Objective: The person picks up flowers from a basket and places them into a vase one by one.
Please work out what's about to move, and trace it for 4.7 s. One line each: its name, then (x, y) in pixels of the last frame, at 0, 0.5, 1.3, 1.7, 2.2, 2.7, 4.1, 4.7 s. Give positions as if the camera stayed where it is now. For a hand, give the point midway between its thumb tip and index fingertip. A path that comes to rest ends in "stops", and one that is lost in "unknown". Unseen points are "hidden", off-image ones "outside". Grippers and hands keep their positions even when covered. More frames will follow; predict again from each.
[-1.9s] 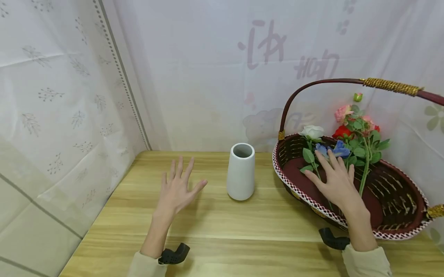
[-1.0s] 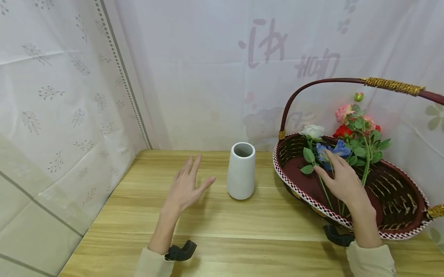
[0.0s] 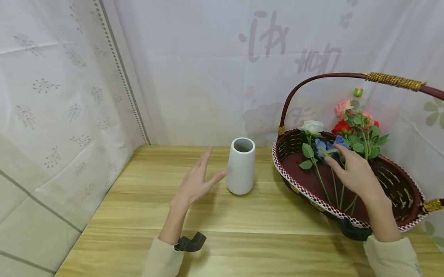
left hand: (212, 159) (219, 160) (227, 162) (231, 162) (235, 161) stops
right hand: (326, 151) (327, 147) (332, 142) (330, 146) (329, 151) (327, 160) (328, 166) (328, 159)

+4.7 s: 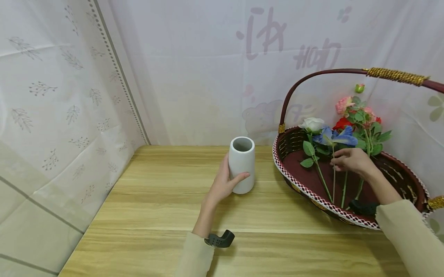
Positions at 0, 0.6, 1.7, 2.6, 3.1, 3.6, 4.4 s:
blue iris flower: (333, 143) (337, 137) (338, 122) (323, 121) (313, 119) (305, 119) (293, 115)
right hand: (330, 157) (331, 149) (329, 134) (314, 134) (305, 136) (298, 138) (287, 132)

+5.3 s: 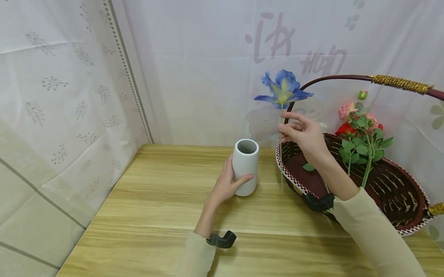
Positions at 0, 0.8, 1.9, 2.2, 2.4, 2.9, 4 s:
blue iris flower: (282, 101) (260, 83) (238, 63) (235, 63) (232, 66) (222, 81) (207, 95)
right hand: (275, 120) (255, 102) (235, 87) (232, 88) (230, 91) (225, 105) (217, 117)

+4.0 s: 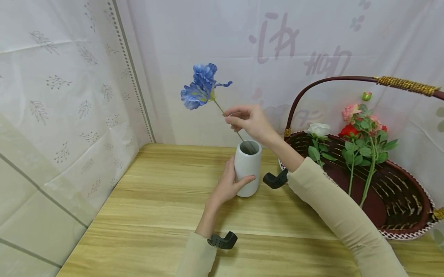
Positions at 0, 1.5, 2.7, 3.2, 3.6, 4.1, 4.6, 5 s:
blue iris flower: (210, 95) (208, 113) (215, 119) stops
right hand: (220, 117) (220, 130) (223, 136) (224, 136) (227, 135) (231, 136) (238, 139) (246, 141)

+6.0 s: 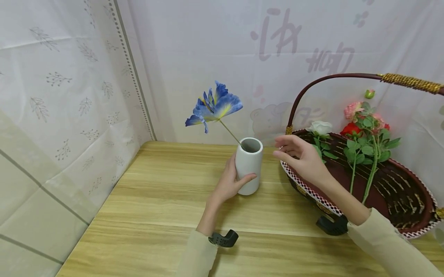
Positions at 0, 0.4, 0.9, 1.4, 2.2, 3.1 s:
right hand: (271, 148) (283, 148) (303, 148) (326, 146) (354, 141) (369, 145)

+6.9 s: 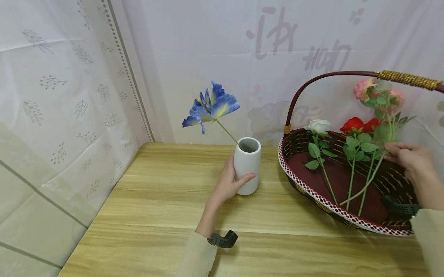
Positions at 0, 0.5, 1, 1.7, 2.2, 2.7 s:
pink rose spray with leaves: hidden hidden (388, 120) (370, 128) (361, 136) (348, 141)

